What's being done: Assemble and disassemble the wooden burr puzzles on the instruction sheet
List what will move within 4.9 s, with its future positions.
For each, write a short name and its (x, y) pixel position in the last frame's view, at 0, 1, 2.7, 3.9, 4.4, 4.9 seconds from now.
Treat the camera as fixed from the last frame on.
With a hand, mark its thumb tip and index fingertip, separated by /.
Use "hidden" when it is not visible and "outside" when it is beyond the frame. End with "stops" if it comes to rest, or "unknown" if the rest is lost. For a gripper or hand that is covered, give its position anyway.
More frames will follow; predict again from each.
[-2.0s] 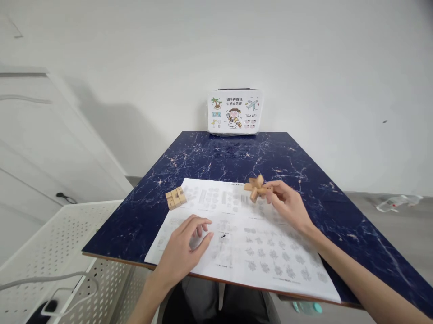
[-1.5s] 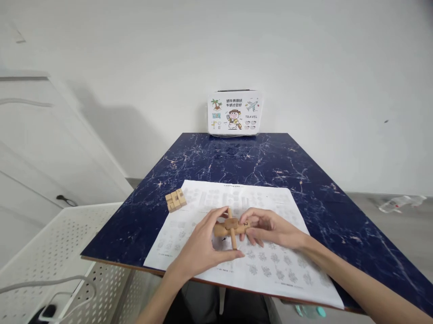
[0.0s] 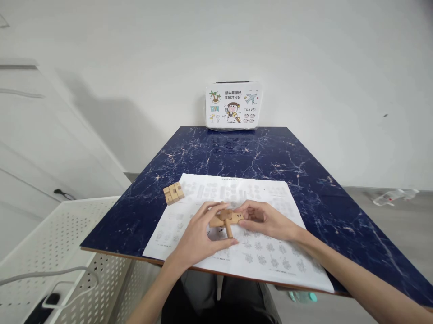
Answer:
flat brown wooden piece with closed slot: (227, 219) (230, 217) (229, 221) (234, 218) (233, 225) (234, 226)
flat brown notched wooden piece: (225, 214) (226, 213) (229, 218) (227, 216) (224, 226) (223, 228)
left hand: (237, 241)/(232, 206) (218, 225)/(227, 205) (229, 238)/(224, 202) (233, 240)/(231, 204) (234, 252)/(229, 203) (232, 247)/(230, 203)

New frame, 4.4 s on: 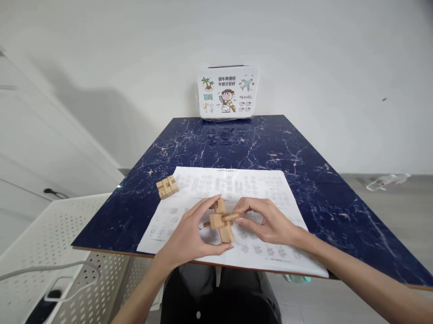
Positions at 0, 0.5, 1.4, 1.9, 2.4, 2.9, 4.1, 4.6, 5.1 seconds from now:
flat brown wooden piece with closed slot: (227, 219) (227, 220) (239, 206) (197, 213) (213, 235) (217, 237) (213, 254) (229, 253) (224, 290)
flat brown notched wooden piece: (216, 221) (216, 223) (235, 195) (236, 214) (239, 207) stops
flat brown notched wooden piece: (224, 225) (223, 226) (234, 215) (196, 209) (214, 218) (216, 218) (214, 226) (233, 226) (217, 209)
left hand: (228, 245)/(222, 196) (226, 241)/(223, 197) (236, 214)/(239, 183) (201, 225)/(195, 189) (217, 240)/(218, 195) (217, 241)/(220, 194) (223, 212)/(226, 212) (245, 210)/(244, 214) (225, 190)/(228, 191)
right hand: (235, 222)/(237, 222) (237, 223)/(233, 224) (237, 218)/(231, 189) (233, 228)/(223, 200) (230, 235)/(223, 233) (234, 242)/(224, 240) (239, 260)/(225, 258) (253, 264)/(247, 262) (249, 281)/(246, 282)

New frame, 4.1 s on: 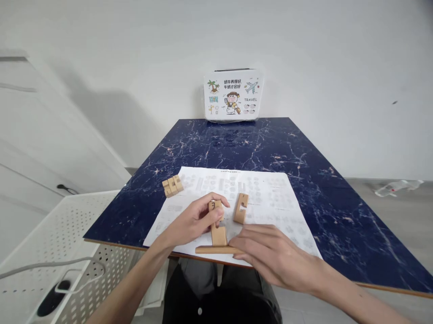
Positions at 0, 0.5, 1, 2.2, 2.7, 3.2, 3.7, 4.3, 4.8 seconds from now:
flat brown wooden piece with closed slot: (216, 249) (230, 249) (225, 283) (252, 205) (207, 174) (193, 173) stops
flat brown notched wooden piece: (241, 208) (241, 208) (241, 208) (242, 209) (210, 191) (186, 177) stops
flat brown notched wooden piece: (217, 223) (236, 224) (221, 207) hidden hidden (178, 180) stops
left hand: (227, 210)/(229, 211) (248, 209)/(246, 213) (229, 190)/(232, 191) (261, 225)/(260, 192) (214, 178)/(209, 168) (181, 198)/(170, 176) (179, 194)/(169, 177) (177, 194)/(166, 178) (176, 195)/(167, 180)
right hand: (240, 256)/(227, 253) (254, 260)/(249, 259) (250, 276)/(248, 278) (256, 186)/(254, 188) (254, 188)/(255, 193) (253, 190)/(255, 196) stops

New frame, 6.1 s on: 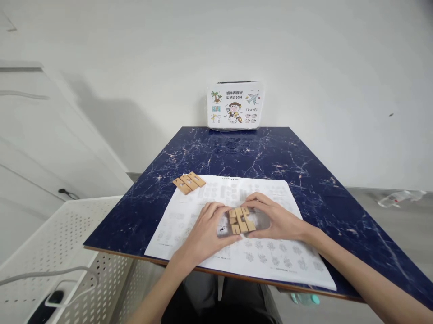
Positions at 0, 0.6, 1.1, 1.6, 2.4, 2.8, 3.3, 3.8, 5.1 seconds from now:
pale notched wooden block: (234, 222) (234, 222) (234, 222) (234, 221) (215, 213) (217, 205) (224, 216) (222, 216) (223, 221)
pale notched wooden block: (248, 219) (247, 218) (248, 218) (248, 217) (252, 194) (229, 198) (226, 209) (223, 210) (220, 209)
left hand: (239, 239)/(235, 213) (239, 238)/(236, 214) (240, 236)/(236, 214) (239, 237)/(236, 214) (223, 222)/(216, 198) (227, 218)/(217, 192) (232, 226)/(224, 199) (231, 228)/(222, 200) (221, 209)/(222, 204)
right hand: (249, 238)/(240, 209) (247, 235)/(239, 208) (248, 233)/(239, 210) (247, 235)/(239, 210) (253, 188)/(257, 205) (236, 199)/(231, 203) (231, 210)/(225, 205) stops

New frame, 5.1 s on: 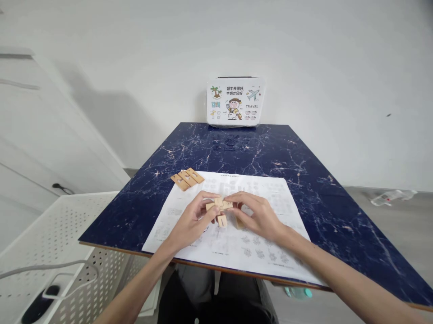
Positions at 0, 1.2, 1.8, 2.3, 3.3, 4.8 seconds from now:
pale notched wooden block: (221, 217) (219, 211) (214, 204) (217, 207) (218, 209) (224, 214)
pale notched wooden block: (239, 220) (245, 195) (231, 197) (228, 210) (233, 203) (229, 207)
pale notched wooden block: (219, 205) (217, 200) (212, 194) (217, 196) (216, 199) (216, 205)
left hand: (220, 205)/(221, 200) (227, 221)/(219, 195) (221, 211)/(210, 188) (225, 218)/(216, 189) (224, 214)/(215, 189) (224, 217)/(223, 196)
right hand: (229, 209)/(224, 202) (242, 193)/(247, 204) (237, 191)/(230, 205) (235, 214)/(219, 205) (236, 203)/(226, 196) (231, 211)/(224, 198)

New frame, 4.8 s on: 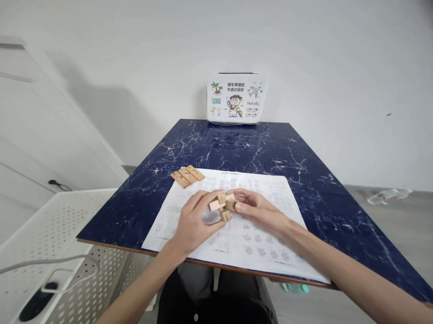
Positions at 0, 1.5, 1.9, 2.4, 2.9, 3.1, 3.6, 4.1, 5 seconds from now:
flat brown wooden piece with closed slot: (196, 173) (196, 173) (196, 174) (210, 187) (225, 208) (225, 210) (233, 194) (230, 193) (233, 189)
flat brown notched wooden piece: (187, 176) (187, 176) (191, 178) (202, 189) (214, 210) (211, 209) (211, 199) (214, 208) (214, 208)
flat brown notched wooden piece: (180, 179) (180, 179) (188, 190) (197, 202) (205, 213) (201, 212) (201, 212) (200, 212) (199, 205)
pale notched wooden block: (225, 212) (287, 180) stops
pale notched wooden block: (231, 205) (289, 178) stops
pale notched wooden block: (219, 203) (287, 180) stops
left hand: (225, 216)/(224, 194) (204, 196)/(195, 177) (200, 180)/(192, 166) (212, 197)/(209, 177) (220, 227)/(216, 192) (217, 225)/(213, 192) (220, 215)/(208, 180) (215, 231)/(208, 189) (204, 192)/(209, 200)
right hand: (233, 209)/(225, 196) (261, 170)/(262, 179) (243, 180)/(245, 186) (239, 183)/(241, 190) (223, 231)/(218, 196) (222, 232)/(217, 197) (232, 209)/(227, 181) (233, 196)/(228, 187) (233, 194)/(232, 198)

